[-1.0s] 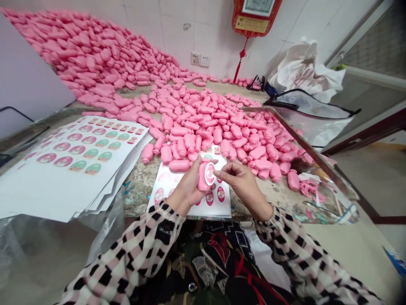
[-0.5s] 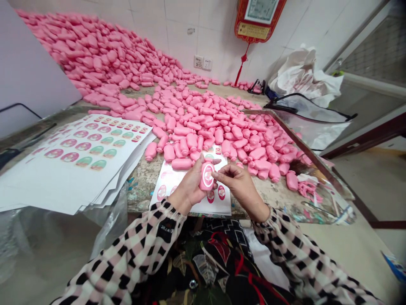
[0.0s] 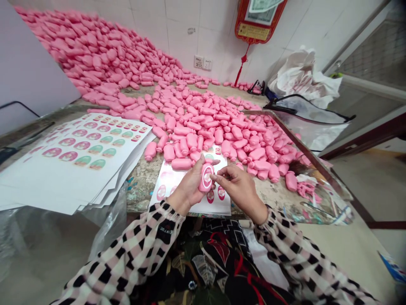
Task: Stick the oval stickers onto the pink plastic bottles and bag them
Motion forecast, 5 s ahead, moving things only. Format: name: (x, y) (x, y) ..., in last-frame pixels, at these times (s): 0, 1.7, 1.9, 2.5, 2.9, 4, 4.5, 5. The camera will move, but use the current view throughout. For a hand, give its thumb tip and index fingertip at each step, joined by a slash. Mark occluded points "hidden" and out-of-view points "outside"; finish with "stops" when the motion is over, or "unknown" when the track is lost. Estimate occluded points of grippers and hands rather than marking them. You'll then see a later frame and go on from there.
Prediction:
pink plastic bottle: hidden (236, 172) (229, 176) (214, 186) (216, 190) (216, 190) (200, 182) (199, 182)
pink oval sticker: (220, 176) (220, 176) (220, 176) (220, 176) (220, 176) (220, 175) (211, 177) (201, 182)
right hand: (216, 175)/(220, 178) (236, 171)/(243, 164) (228, 177)/(234, 167) (230, 172)/(229, 172) (228, 171)/(227, 172) (225, 170)/(228, 173) (219, 172)/(223, 175) (207, 178)/(212, 182)

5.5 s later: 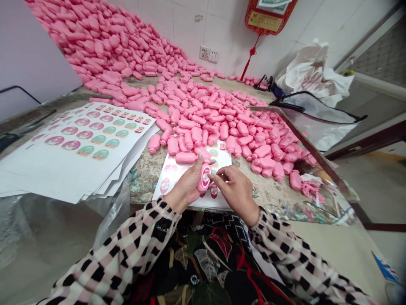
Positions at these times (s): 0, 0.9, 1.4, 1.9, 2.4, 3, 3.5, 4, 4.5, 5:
pink plastic bottle: (204, 178) (211, 183) hidden hidden hidden hidden hidden hidden hidden hidden
pink plastic bottle: hidden hidden (258, 165) (252, 166) (206, 190) (219, 207) (220, 207) (220, 207) (221, 206) (222, 203)
pink oval sticker: (225, 188) (225, 188) (225, 188) (225, 188) (225, 188) (225, 188) (225, 188) (225, 188) (225, 188) (233, 181)
left hand: (200, 153)/(215, 162) (209, 159)/(221, 174) unknown
right hand: (213, 175)/(217, 177) (217, 174)/(214, 178) (261, 165)/(259, 157) (249, 172)/(250, 162) (236, 186)/(232, 185) (235, 184)/(234, 184) (235, 184)/(234, 184) (233, 187)/(233, 189) (230, 186)/(234, 189) (237, 180)/(241, 184)

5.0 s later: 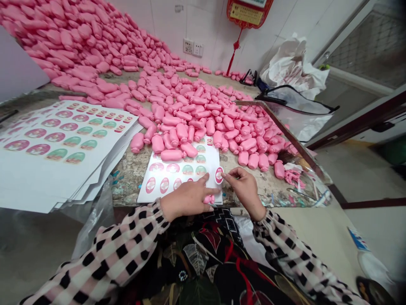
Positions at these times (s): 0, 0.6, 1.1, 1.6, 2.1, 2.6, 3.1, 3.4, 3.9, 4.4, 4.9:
pink plastic bottle: (209, 198) (186, 185) (187, 186) (192, 192) hidden hidden hidden hidden hidden hidden hidden
pink plastic bottle: hidden hidden hidden hidden (218, 138) (207, 153) (187, 200) (197, 207) (198, 209) (200, 209) (191, 201)
pink oval sticker: (219, 175) (189, 184) (189, 184) (192, 193) hidden hidden hidden hidden hidden hidden hidden
pink oval sticker: (202, 186) (202, 186) (202, 186) (202, 186) (202, 186) (202, 186) (202, 186) (202, 186) (202, 186) (202, 186) (206, 175)
left hand: (212, 209)/(221, 190) (182, 166)/(197, 171) (182, 164)/(196, 172) (192, 172)/(201, 176) unknown
right hand: (223, 174)/(228, 178) (195, 183)/(201, 186) (194, 183)/(198, 187) (194, 182)/(195, 185) (214, 150)/(217, 148) (213, 155)/(215, 154) (214, 182)/(212, 182) (212, 181)/(210, 181) (211, 183)/(209, 185) (206, 184)/(210, 187) (211, 173)/(215, 176)

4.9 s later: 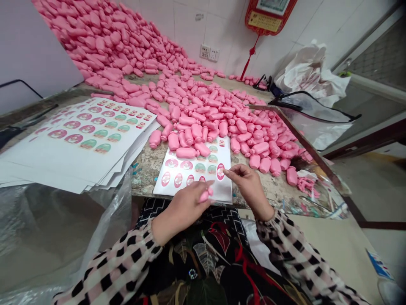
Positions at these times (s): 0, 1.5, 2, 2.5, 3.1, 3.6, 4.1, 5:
pink plastic bottle: (205, 195) (200, 195) (146, 190) hidden hidden hidden hidden hidden
pink plastic bottle: hidden hidden hidden (250, 165) (178, 191) (198, 203) (199, 206) (198, 207)
pink oval sticker: (220, 172) (199, 197) (146, 194) hidden hidden hidden hidden hidden
left hand: (211, 198)/(216, 184) (198, 174)/(207, 180) (153, 181)/(154, 175) (126, 192)/(126, 180) (192, 183)/(190, 180) (195, 208)/(205, 191) stops
right hand: (225, 170)/(228, 174) (202, 184)/(203, 188) (248, 163)/(249, 162) (246, 163)/(250, 161) (214, 181)/(211, 183) (212, 177)/(212, 178) (210, 181)/(210, 183) (208, 173)/(212, 177)

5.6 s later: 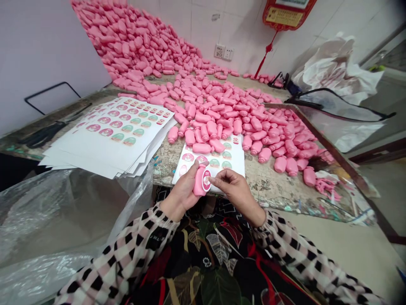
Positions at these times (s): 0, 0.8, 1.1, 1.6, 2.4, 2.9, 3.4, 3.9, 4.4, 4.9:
pink plastic bottle: (201, 181) (203, 181) (202, 182) (201, 180) (209, 183) hidden hidden hidden hidden hidden
pink plastic bottle: hidden hidden hidden hidden hidden hidden hidden (189, 193) (202, 198) (203, 198)
left hand: (201, 161)/(209, 162) (198, 159)/(209, 160) (197, 160)/(209, 160) (196, 159)/(205, 157) (222, 182)/(218, 167) unknown
right hand: (212, 179)/(218, 182) (209, 180)/(214, 184) (210, 182)/(215, 185) (207, 187)/(215, 196) (214, 175)/(212, 180) (275, 158)/(278, 157) unknown

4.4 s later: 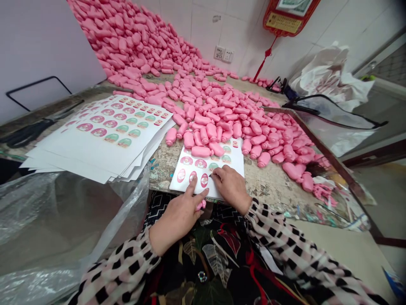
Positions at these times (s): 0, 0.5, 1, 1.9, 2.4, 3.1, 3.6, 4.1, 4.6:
pink plastic bottle: (201, 204) (202, 204) (203, 204) (196, 204) (191, 190) (193, 193) (201, 196) hidden hidden
pink oval sticker: (204, 180) (204, 180) (204, 180) (208, 177) (195, 189) (195, 193) (200, 199) hidden hidden
left hand: (198, 211)/(208, 192) (200, 207)/(209, 191) (200, 207)/(211, 187) (198, 209)/(206, 190) (188, 171)/(200, 171) (190, 171)/(202, 172) (199, 176)/(206, 176) unknown
right hand: (213, 175)/(214, 175) (213, 177)/(213, 178) (210, 179)/(213, 183) (212, 175)/(216, 180) (203, 188)/(209, 191) (200, 192)/(205, 195) (203, 188)/(203, 189) (257, 158)/(256, 159) (261, 159)/(266, 154)

